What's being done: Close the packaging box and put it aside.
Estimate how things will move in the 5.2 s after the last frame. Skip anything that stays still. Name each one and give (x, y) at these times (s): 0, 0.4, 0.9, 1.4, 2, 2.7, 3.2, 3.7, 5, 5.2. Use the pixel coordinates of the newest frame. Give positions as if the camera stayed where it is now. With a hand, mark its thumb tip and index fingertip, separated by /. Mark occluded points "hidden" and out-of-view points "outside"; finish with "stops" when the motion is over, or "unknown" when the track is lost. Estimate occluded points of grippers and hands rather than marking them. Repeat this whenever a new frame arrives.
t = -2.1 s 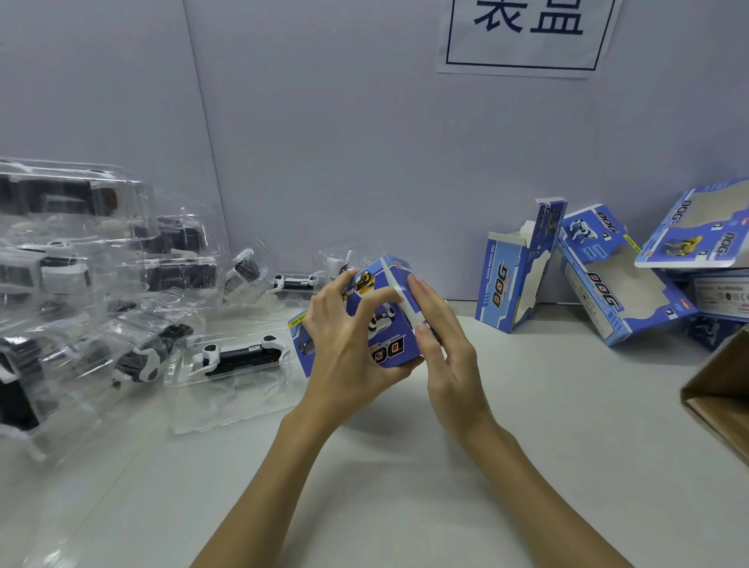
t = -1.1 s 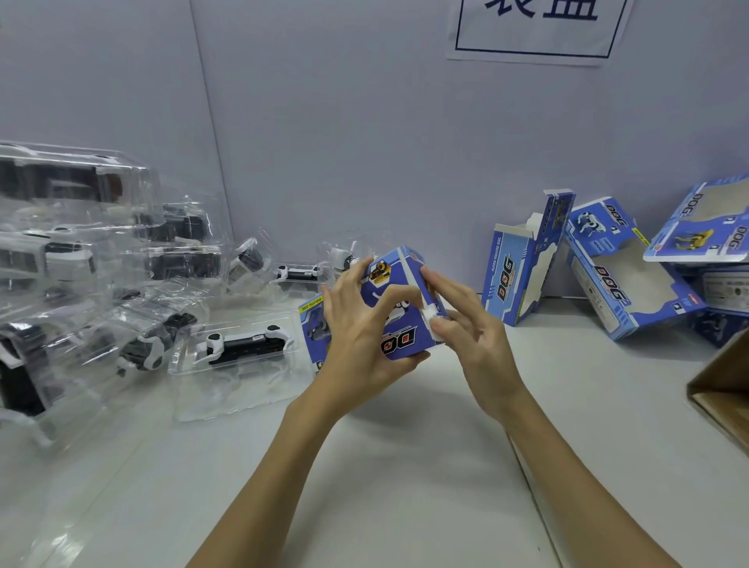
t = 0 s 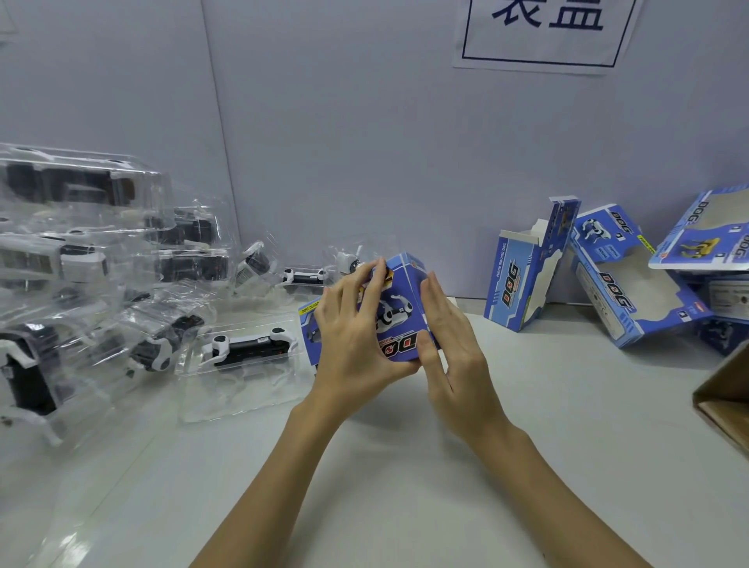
blue DOG box with toy inside: (372, 316) (380, 322) (385, 325) (407, 307) (428, 334) (420, 330) (419, 335) (422, 332) outside outside
left hand: (425, 346)/(378, 261) (437, 348)/(393, 270) (442, 356)/(404, 272) (320, 277)/(368, 291) (351, 286)/(389, 286) (368, 301)/(371, 289) (397, 314)/(381, 286) (349, 289)/(372, 298) (345, 297)/(383, 314) (346, 299)/(384, 318)
right hand: (421, 331)/(430, 283) (425, 326)/(437, 281) (416, 328)/(441, 275) (454, 324)/(474, 261) (493, 293)/(458, 304) (478, 302)/(472, 281) (458, 315)/(460, 298) (473, 306)/(481, 283) (681, 256)/(675, 276) (557, 287)/(578, 286)

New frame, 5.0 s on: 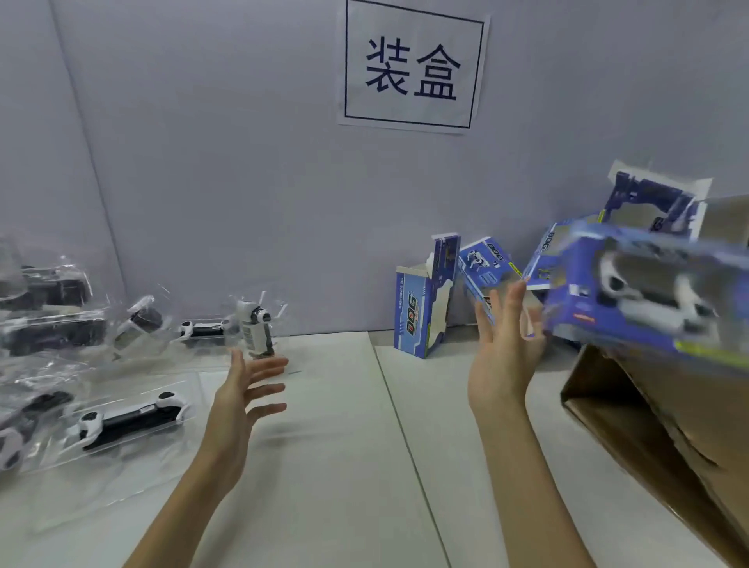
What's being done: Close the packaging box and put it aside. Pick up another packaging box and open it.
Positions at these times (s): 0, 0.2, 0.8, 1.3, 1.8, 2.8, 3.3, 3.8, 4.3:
blue DOG box with toy inside: (653, 299) (723, 426) hidden hidden hidden hidden hidden hidden hidden
blue DOG window box: (424, 302) (424, 302) (424, 302) (426, 297) (339, 311) (331, 386) (310, 408) (306, 417) (310, 417)
left hand: (236, 351)/(282, 362) (238, 352)/(284, 366) (224, 360)/(249, 366) (232, 361)/(261, 369) (277, 368)/(276, 367) (311, 374)/(298, 337) (309, 370)/(267, 313) (297, 360)/(282, 335) (300, 360)/(274, 324)
right hand: (514, 287)/(522, 300) (438, 317)/(456, 314) (245, 347)/(251, 282) (399, 291)/(405, 252) (384, 321)/(384, 310) (380, 326)/(393, 301) (348, 346)/(352, 308) (337, 346)/(331, 338) (342, 340)/(349, 314)

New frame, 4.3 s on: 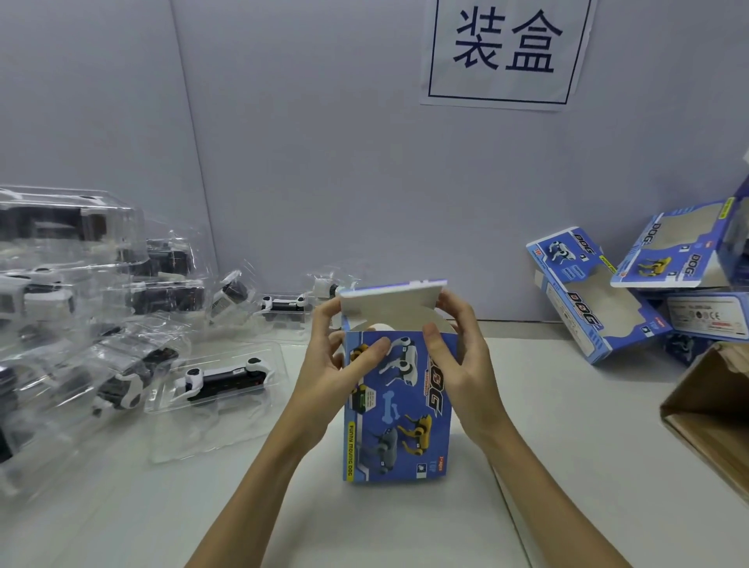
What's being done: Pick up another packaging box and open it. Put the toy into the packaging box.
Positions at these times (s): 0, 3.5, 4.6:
blue DOG window box: (398, 396) (337, 318) (367, 322)
robot dog toy in clear tray: (329, 288) hidden (413, 370)
left hand: (387, 339)/(358, 303) (301, 314)/(345, 326) (312, 314)/(320, 321)
right hand: (428, 323)/(433, 297) (403, 341)/(393, 337) (425, 351)/(451, 330)

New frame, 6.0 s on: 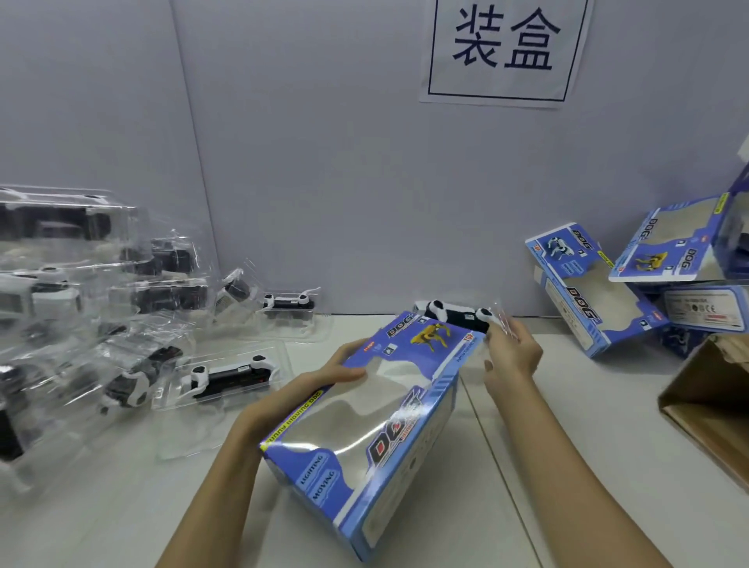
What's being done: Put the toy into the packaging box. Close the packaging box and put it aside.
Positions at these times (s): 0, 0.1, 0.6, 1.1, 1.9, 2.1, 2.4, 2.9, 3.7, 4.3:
blue DOG window box: (374, 422) (378, 415) (369, 422) (374, 441) (386, 424) (383, 425) (384, 424) (383, 429) (389, 432) (397, 355)
robot dog toy in clear tray: (456, 316) (463, 322) (466, 331) (437, 335) (407, 329) (406, 330) (404, 332) (393, 361) (384, 414) (387, 378)
left hand: (354, 384)/(361, 360) (355, 376)/(367, 351) (352, 384)/(368, 363) (364, 391)/(377, 363) (367, 382)/(364, 355) (361, 377)/(371, 365) (358, 381)/(366, 372) (358, 364)/(354, 363) (372, 359)/(373, 353) (375, 318)/(367, 287)
right hand: (489, 330)/(495, 315) (472, 330)/(479, 318) (459, 337)/(468, 345) (451, 333)/(452, 320) (450, 337)/(430, 360) (429, 343)/(425, 362) (410, 342)/(416, 361) (429, 343)/(437, 374) (428, 343)/(423, 367) (441, 275)/(427, 302)

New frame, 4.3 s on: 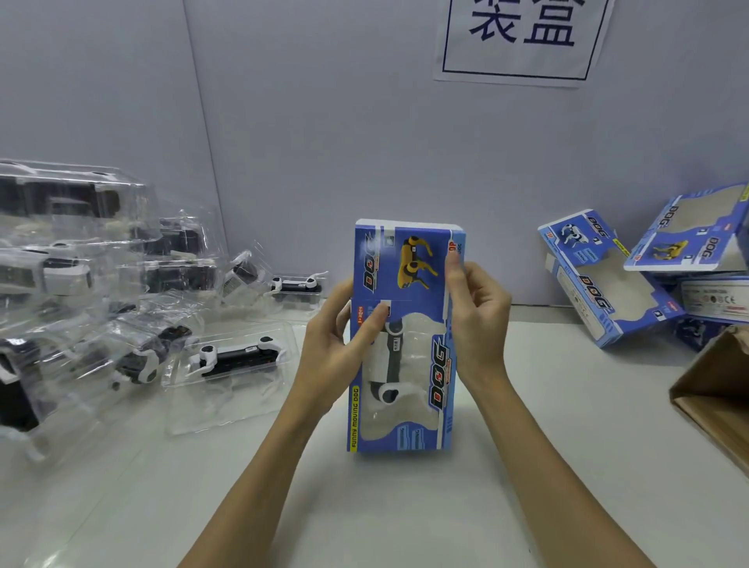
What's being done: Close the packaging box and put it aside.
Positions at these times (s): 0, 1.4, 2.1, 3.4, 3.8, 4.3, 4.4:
blue DOG window box: (405, 337) (393, 341) (377, 339) (404, 363) (405, 362) (403, 360) (404, 351)
left hand: (383, 299)/(376, 268) (382, 301)/(368, 271) (335, 293)/(309, 265) (374, 299)/(381, 307) (382, 301)/(372, 289) (371, 302)/(367, 283) (383, 309)/(353, 281)
right hand: (451, 258)/(437, 285) (430, 276)/(418, 290) (372, 312)/(399, 267) (440, 290)/(438, 288) (438, 303)/(440, 289) stops

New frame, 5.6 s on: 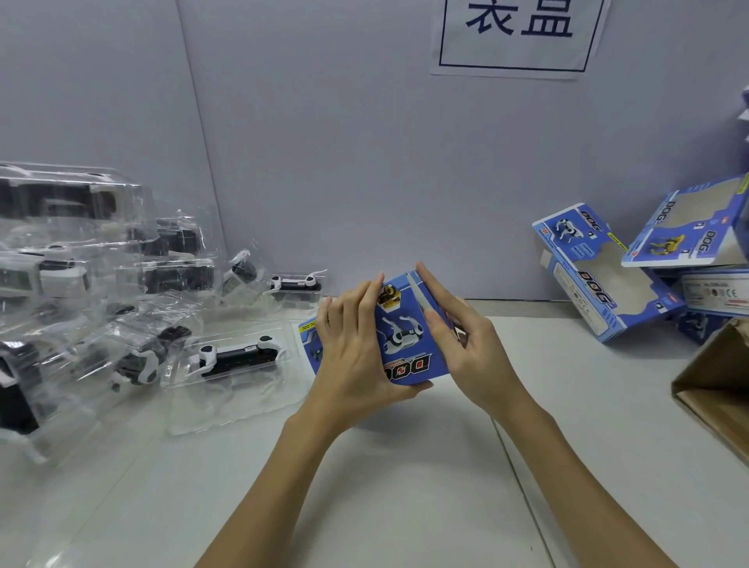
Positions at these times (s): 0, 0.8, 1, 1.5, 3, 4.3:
left hand: (435, 375)/(377, 278) (430, 370)/(374, 275) (429, 367)/(371, 275) (425, 360)/(365, 275) (423, 363)/(371, 274) (420, 373)/(419, 299)
right hand: (427, 317)/(427, 269) (426, 318)/(425, 279) (424, 319)/(424, 284) (424, 321)/(429, 287) (431, 314)/(426, 286) (429, 317)/(426, 277)

